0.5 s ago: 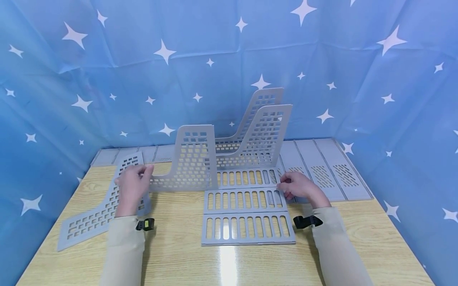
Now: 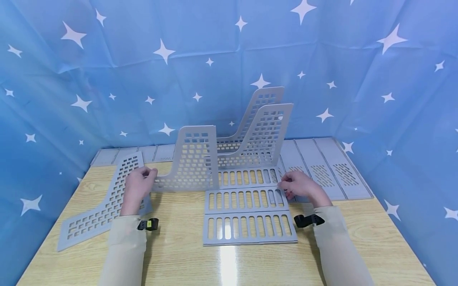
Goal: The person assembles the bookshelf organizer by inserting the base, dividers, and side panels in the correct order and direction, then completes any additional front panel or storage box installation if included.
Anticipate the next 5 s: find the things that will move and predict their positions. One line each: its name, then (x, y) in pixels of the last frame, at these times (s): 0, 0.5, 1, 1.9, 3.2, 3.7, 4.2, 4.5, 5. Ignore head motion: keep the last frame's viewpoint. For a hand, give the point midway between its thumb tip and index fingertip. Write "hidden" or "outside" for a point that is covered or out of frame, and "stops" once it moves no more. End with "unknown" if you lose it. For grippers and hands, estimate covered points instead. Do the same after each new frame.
gray slotted base panel: (247, 199) (246, 199) (246, 199) (247, 199) (247, 196) (243, 187) stops
gray perforated divider: (260, 142) (260, 142) (260, 142) (260, 142) (260, 142) (251, 121) stops
gray perforated divider: (191, 165) (211, 167) (231, 165) (251, 164) (263, 160) (258, 152) stops
left hand: (160, 173) (180, 175) (197, 177) (208, 177) (221, 173) (218, 164) (202, 162) (165, 170) (138, 191)
right hand: (284, 186) (284, 185) (284, 185) (290, 185) (288, 184) (286, 176) (285, 177) (285, 180) (284, 183)

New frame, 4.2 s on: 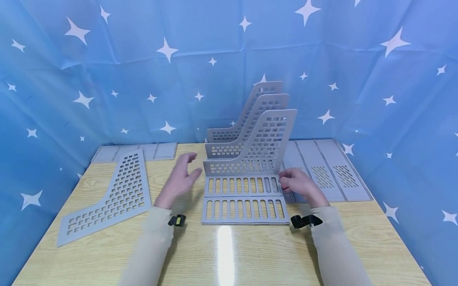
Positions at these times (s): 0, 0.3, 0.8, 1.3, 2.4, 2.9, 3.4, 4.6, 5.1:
gray perforated divider: (118, 201) (118, 201) (119, 199) (123, 197) (177, 169) (179, 169) (196, 172) (197, 174) (211, 174)
left hand: (203, 161) (166, 168) (138, 189) (135, 186) (180, 165) (183, 174) (199, 175) (167, 183) (175, 184)
right hand: (285, 178) (285, 181) (284, 184) (284, 184) (284, 184) (285, 186) stops

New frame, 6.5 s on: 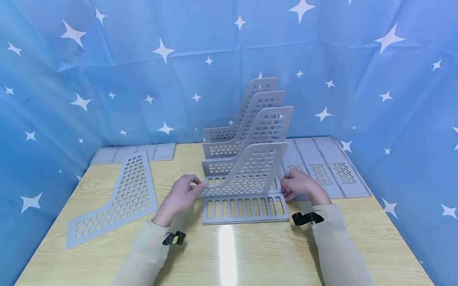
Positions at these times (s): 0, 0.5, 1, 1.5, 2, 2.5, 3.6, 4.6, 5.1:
gray perforated side panel: (125, 203) (125, 203) (125, 203) (125, 203) (125, 203) (125, 203) (139, 196) (179, 182) (173, 186)
left hand: (210, 187) (215, 189) (218, 189) (225, 188) (222, 180) (154, 178) (141, 178) (185, 176) (178, 188)
right hand: (287, 186) (287, 185) (285, 184) (281, 178) (286, 185) (279, 190) (279, 191) (278, 190) (282, 194)

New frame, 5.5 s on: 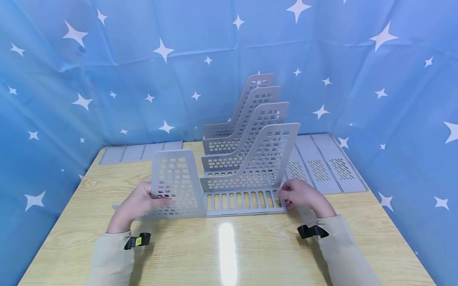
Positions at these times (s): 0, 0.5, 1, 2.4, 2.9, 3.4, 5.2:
gray slotted base panel: (243, 199) (244, 199) (259, 199) (221, 186) (220, 186) (219, 186) (202, 176)
gray perforated side panel: (243, 101) (243, 101) (243, 101) (243, 101) (243, 101) (243, 101) (231, 96)
gray perforated divider: (245, 116) (245, 116) (245, 116) (245, 116) (245, 116) (245, 116) (230, 114)
gray perforated divider: (248, 135) (248, 135) (248, 135) (248, 135) (248, 135) (248, 135) (233, 136)
gray perforated divider: (260, 164) (260, 164) (260, 164) (260, 164) (260, 164) (260, 164) (246, 162)
gray perforated side panel: (172, 191) (198, 192) (223, 191) (256, 193) (259, 192) (257, 193) (249, 194)
left hand: (179, 199) (206, 199) (213, 203) (216, 215) (221, 214) (199, 181) (179, 156)
right hand: (284, 196) (283, 196) (284, 195) (275, 194) unknown

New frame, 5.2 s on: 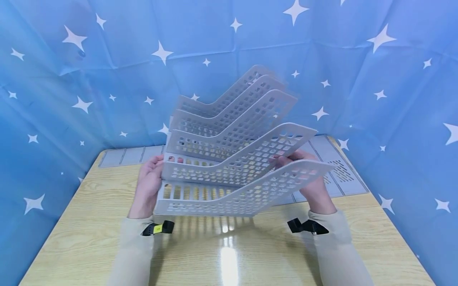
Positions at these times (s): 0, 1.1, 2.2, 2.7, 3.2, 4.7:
gray slotted base panel: (200, 179) (155, 155) (162, 157) (157, 157) stops
gray perforated side panel: (225, 98) (206, 129) (202, 128) (199, 128) (198, 128) (195, 129)
gray perforated divider: (225, 117) (208, 147) (205, 144) (201, 145) stops
gray perforated divider: (228, 139) (205, 166) (204, 163) (200, 164) (200, 163) (196, 163)
gray perforated divider: (240, 165) (201, 190) (206, 186) (201, 186) stops
gray perforated side panel: (247, 196) (198, 222) (207, 216) (201, 217) stops
large gray grooved back panel: (320, 157) (320, 157) (303, 168) (302, 168) (302, 172) (309, 188)
left hand: (177, 158) (158, 153) (167, 150) (161, 150) stops

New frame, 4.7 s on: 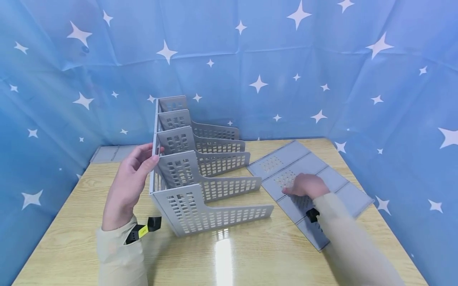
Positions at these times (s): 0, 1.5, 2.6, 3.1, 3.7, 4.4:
gray slotted base panel: (157, 155) (155, 151) (164, 143) (156, 146) stops
gray perforated side panel: (197, 128) (201, 126) (212, 125) (205, 125) stops
gray perforated divider: (199, 144) (203, 145) (212, 143) (205, 146) stops
gray perforated divider: (198, 161) (199, 166) (208, 161) (201, 163) stops
gray perforated side panel: (200, 216) (185, 218) (196, 211) (187, 213) (187, 211) (191, 211)
large gray grooved back panel: (308, 187) (294, 177) stops
left hand: (163, 150) (153, 150) (170, 174) (250, 213) (246, 211) (252, 209)
right hand: (298, 184) (289, 175) (287, 181) (280, 197) unknown

